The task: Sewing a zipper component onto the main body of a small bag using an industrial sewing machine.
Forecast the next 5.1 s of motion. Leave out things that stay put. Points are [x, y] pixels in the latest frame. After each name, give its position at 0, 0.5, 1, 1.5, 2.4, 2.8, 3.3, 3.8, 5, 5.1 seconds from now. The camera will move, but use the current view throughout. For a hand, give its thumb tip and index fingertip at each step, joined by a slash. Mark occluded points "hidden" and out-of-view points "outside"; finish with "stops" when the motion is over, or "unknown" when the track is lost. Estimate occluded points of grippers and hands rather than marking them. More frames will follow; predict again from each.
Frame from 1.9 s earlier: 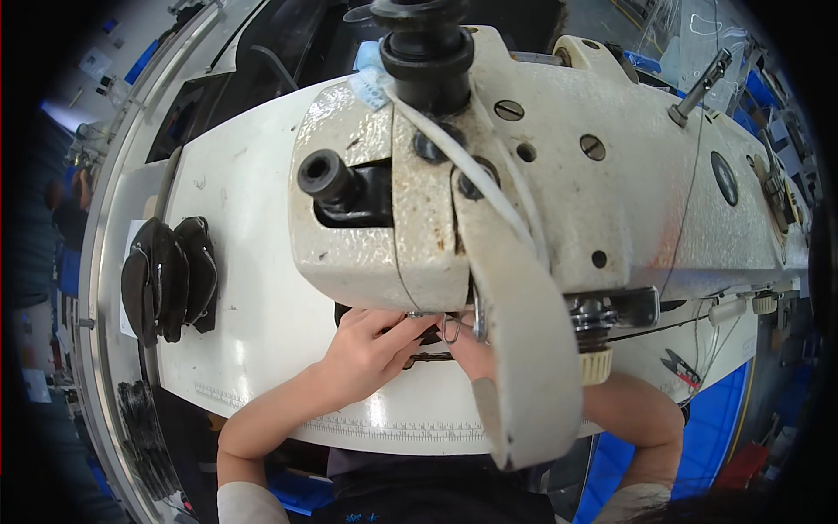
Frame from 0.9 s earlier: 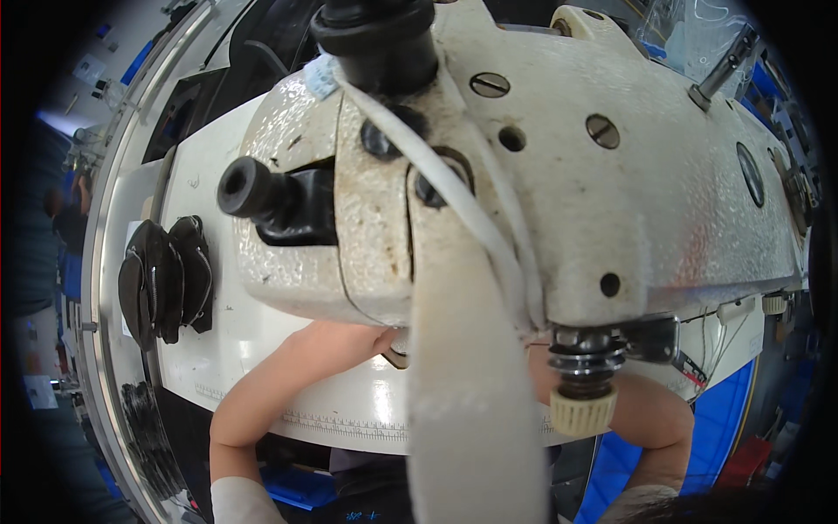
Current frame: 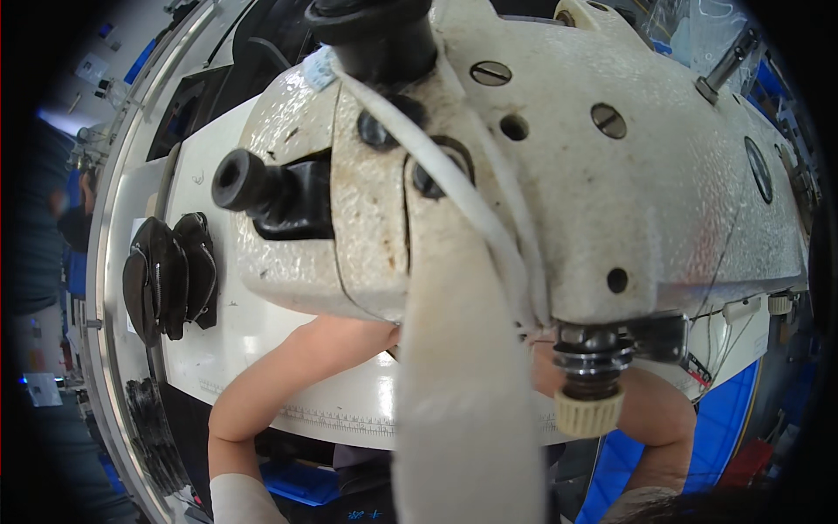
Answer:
black zippered pouch: hidden hidden [359, 315] [386, 329] [363, 325] [361, 327] hidden hidden hidden hidden
left hand: [421, 307]/[416, 290] [431, 314]/[424, 302] [423, 329]/[427, 313] [409, 365]/[396, 353] [396, 351]/[410, 333] [400, 349]/[415, 331] [398, 359]/[406, 339] [416, 351]/[424, 331] [415, 297]/[405, 287] [426, 296]/[415, 285]
right hand: [451, 339]/[450, 318] [456, 331]/[447, 317] [482, 319]/[464, 310] [461, 349]/[450, 330] [468, 371]/[465, 357] [470, 367]/[462, 352] [480, 368]/[478, 350] [484, 372]/[490, 363] [465, 330]/[475, 330] [473, 332]/[483, 336]

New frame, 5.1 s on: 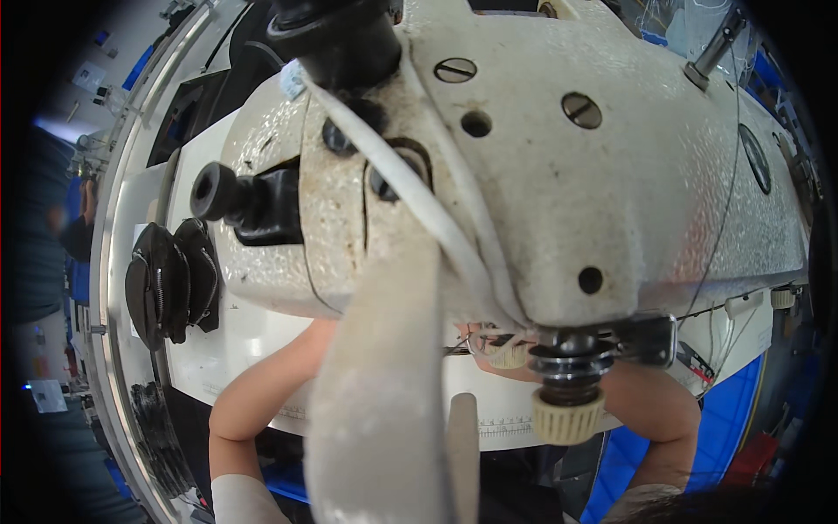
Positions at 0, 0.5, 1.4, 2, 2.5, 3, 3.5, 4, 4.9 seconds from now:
black zippered pouch: hidden hidden [384, 330] [410, 342] [410, 337] [415, 319] [379, 291] [318, 342] hidden
left hand: [421, 295]/[411, 284] [420, 308]/[407, 296] [338, 275]/[342, 243] [400, 331]/[425, 305] [404, 329]/[421, 309] [393, 288]/[402, 257] [342, 208]/[324, 174] [277, 317]/[261, 278] [283, 368]/[293, 378]
right hand: [470, 330]/[481, 334] [481, 327]/[485, 326] [464, 345]/[458, 336] [475, 371]/[480, 364] [478, 364]/[486, 367] [477, 344]/[476, 340] [465, 360]/[490, 365] [432, 416]/[443, 372] [686, 401]/[693, 386]

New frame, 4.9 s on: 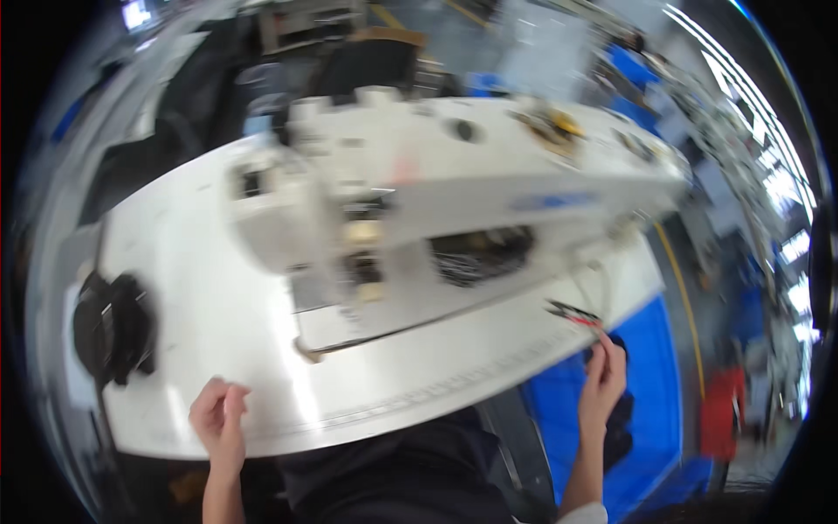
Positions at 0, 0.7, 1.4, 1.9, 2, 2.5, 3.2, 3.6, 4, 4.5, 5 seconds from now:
black zippered pouch piece: [94, 330] [92, 337] [350, 393] [343, 434] [342, 445] [349, 459] [318, 413] [304, 393] [304, 388] [333, 427] [345, 437]
left hand: [232, 384]/[242, 393] [115, 370]/[91, 337] [338, 457]/[301, 401] [320, 451]/[334, 432] [308, 415]/[330, 413] [343, 450]/[346, 443] [259, 385]/[271, 396] [243, 377]/[244, 365] [364, 450]/[351, 399] [314, 414]/[325, 386] [339, 449]/[322, 422]
right hand: [600, 354]/[601, 340] [442, 393]/[423, 373] [373, 382]/[360, 362] [372, 417]/[356, 377] [369, 438]/[351, 405] [369, 458]/[375, 447] [364, 401]/[354, 389] [354, 362]/[344, 359] [348, 366]/[337, 360] [347, 415]/[335, 399] [361, 424]/[348, 405]

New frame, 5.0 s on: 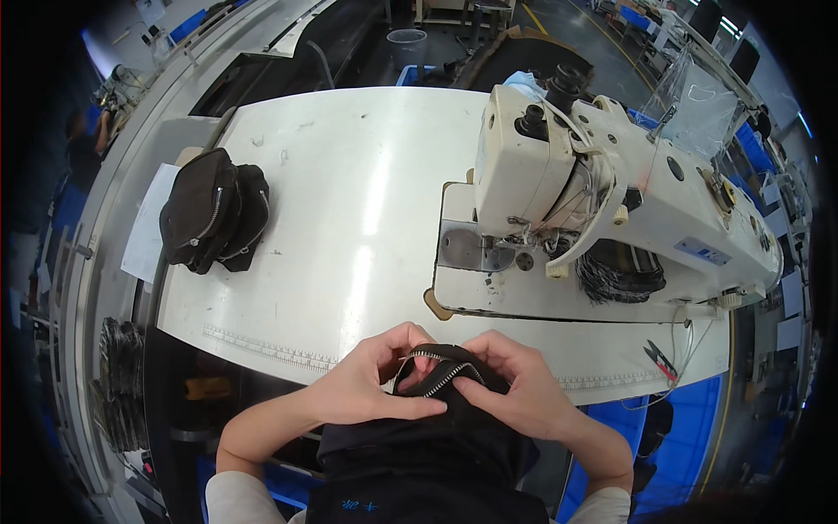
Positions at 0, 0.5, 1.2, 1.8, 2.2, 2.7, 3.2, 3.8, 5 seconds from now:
black zippered pouch piece: [443, 393] [442, 412] [451, 410] [402, 324] [402, 305] [400, 308] [401, 309] [345, 279] [409, 300]
plaid fabric panel: hidden hidden hidden hidden hidden [608, 277] [602, 279] [441, 328] hidden
left hand: [433, 403]/[426, 372] [430, 393]/[433, 382] [396, 377]/[412, 362] [417, 386]/[443, 339] [419, 358]/[440, 333] [413, 358]/[434, 324] [411, 358]/[436, 325] [348, 325]/[376, 287] [428, 337]/[450, 300]
right hand: [458, 386]/[452, 364] [459, 397]/[453, 388] [478, 375]/[466, 372] [446, 290]/[443, 290] [455, 267]/[461, 270] [625, 289]/[622, 266] [620, 287]/[618, 271] [459, 397]/[462, 365] [451, 380]/[468, 353]

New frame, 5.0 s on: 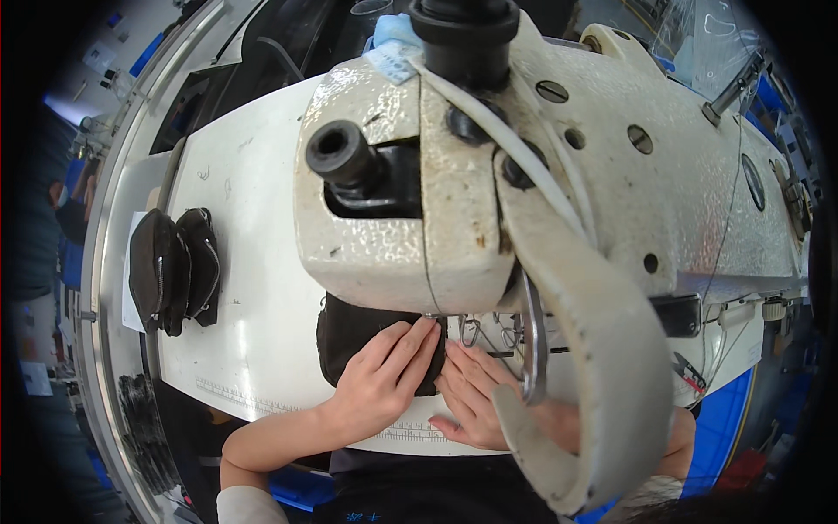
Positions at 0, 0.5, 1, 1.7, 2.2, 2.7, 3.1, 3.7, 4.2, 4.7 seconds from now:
black zippered pouch piece: [377, 341] [379, 340] [387, 319] [406, 318] [397, 310] [394, 311] [392, 325] [406, 325] [406, 328] hidden
left hand: [406, 378]/[426, 336] [411, 379]/[430, 337] [415, 346]/[431, 321] [429, 329]/[448, 302] [426, 325]/[431, 308] [405, 331]/[421, 324] [404, 353]/[422, 337] [420, 352]/[439, 332] [412, 346]/[435, 335] [403, 338]/[433, 315]
right hand: [437, 421]/[457, 387] [441, 425]/[459, 388] [462, 384]/[463, 369] [452, 369]/[471, 357] [471, 336]/[471, 310] [470, 338]/[452, 318] [474, 351]/[467, 346] [487, 363]/[477, 346] [493, 371]/[506, 365] [489, 356]/[496, 356]

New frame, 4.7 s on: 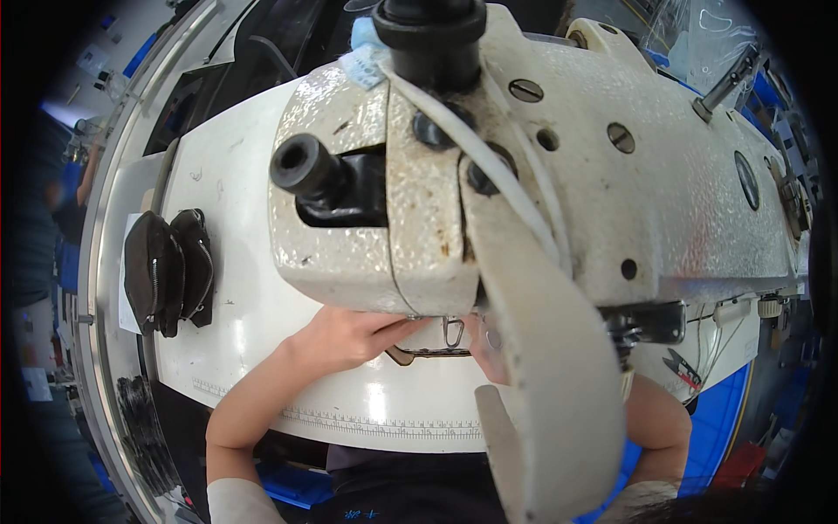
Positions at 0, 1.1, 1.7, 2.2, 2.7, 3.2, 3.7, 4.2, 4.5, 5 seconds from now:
black zippered pouch piece: hidden [358, 302] [369, 298] [369, 313] [359, 327] [378, 316] [365, 301] [363, 299] [371, 300] [368, 320]
left hand: [392, 334]/[421, 312] [438, 321]/[440, 309] [406, 326]/[413, 297] [408, 343]/[428, 312] [392, 366]/[416, 343] [416, 331]/[431, 305] [386, 323]/[407, 309] [396, 326]/[407, 313] [397, 317]/[417, 302] [392, 340]/[414, 331]
right hand: [479, 352]/[487, 351] [491, 329]/[494, 320] [434, 373]/[436, 359] [462, 369]/[450, 343] [461, 383]/[450, 360] [471, 358]/[470, 353] [461, 324]/[457, 294] [452, 333]/[436, 300] [449, 330]/[432, 307] [461, 351]/[451, 343]

